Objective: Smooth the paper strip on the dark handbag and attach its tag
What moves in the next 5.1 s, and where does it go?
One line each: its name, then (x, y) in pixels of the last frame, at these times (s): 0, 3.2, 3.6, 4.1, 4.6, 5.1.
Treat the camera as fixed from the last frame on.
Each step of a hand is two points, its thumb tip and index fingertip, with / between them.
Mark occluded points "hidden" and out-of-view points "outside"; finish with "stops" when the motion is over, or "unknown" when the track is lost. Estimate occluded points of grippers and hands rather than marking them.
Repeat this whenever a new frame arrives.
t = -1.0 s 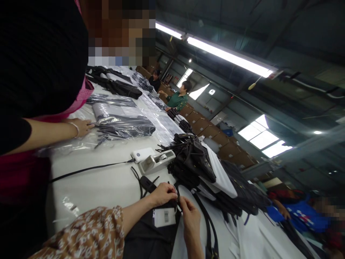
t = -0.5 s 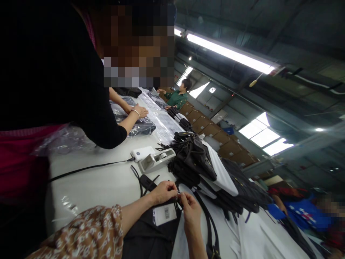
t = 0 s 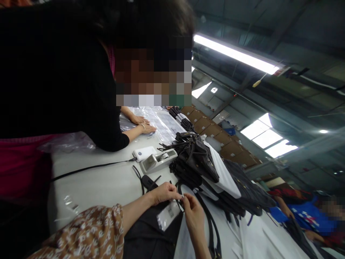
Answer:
white barcode hang tag: (168, 215) (164, 210) (156, 229) (167, 248) (202, 258) (190, 248)
left hand: (183, 197)/(174, 198) (173, 197)/(170, 195) (168, 207)/(164, 206) (177, 241)/(178, 224) (192, 235)/(179, 228) (185, 239)/(175, 231)
right hand: (184, 197)/(183, 197) (201, 241)/(197, 226) (189, 258)/(184, 240) (162, 253)/(172, 221) outside/(197, 236) (197, 253)/(180, 247)

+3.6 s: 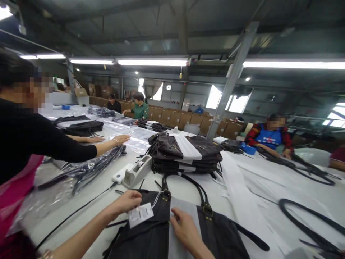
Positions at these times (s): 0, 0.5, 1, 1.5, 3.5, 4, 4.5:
white barcode hang tag: (141, 214) (158, 222) (178, 208) (169, 209) hidden (175, 208) (175, 208)
left hand: (144, 194)/(143, 197) (158, 211)/(160, 201) (164, 199)/(162, 204) (162, 205)/(159, 208) unknown
right hand: (173, 216)/(170, 209) (160, 230)/(157, 204) (178, 203)/(175, 199) (169, 206)/(164, 214) unknown

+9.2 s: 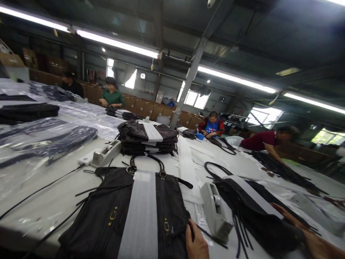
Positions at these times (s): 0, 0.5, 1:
dark handbag with white paper strip: (137, 216) (140, 212) (143, 208)

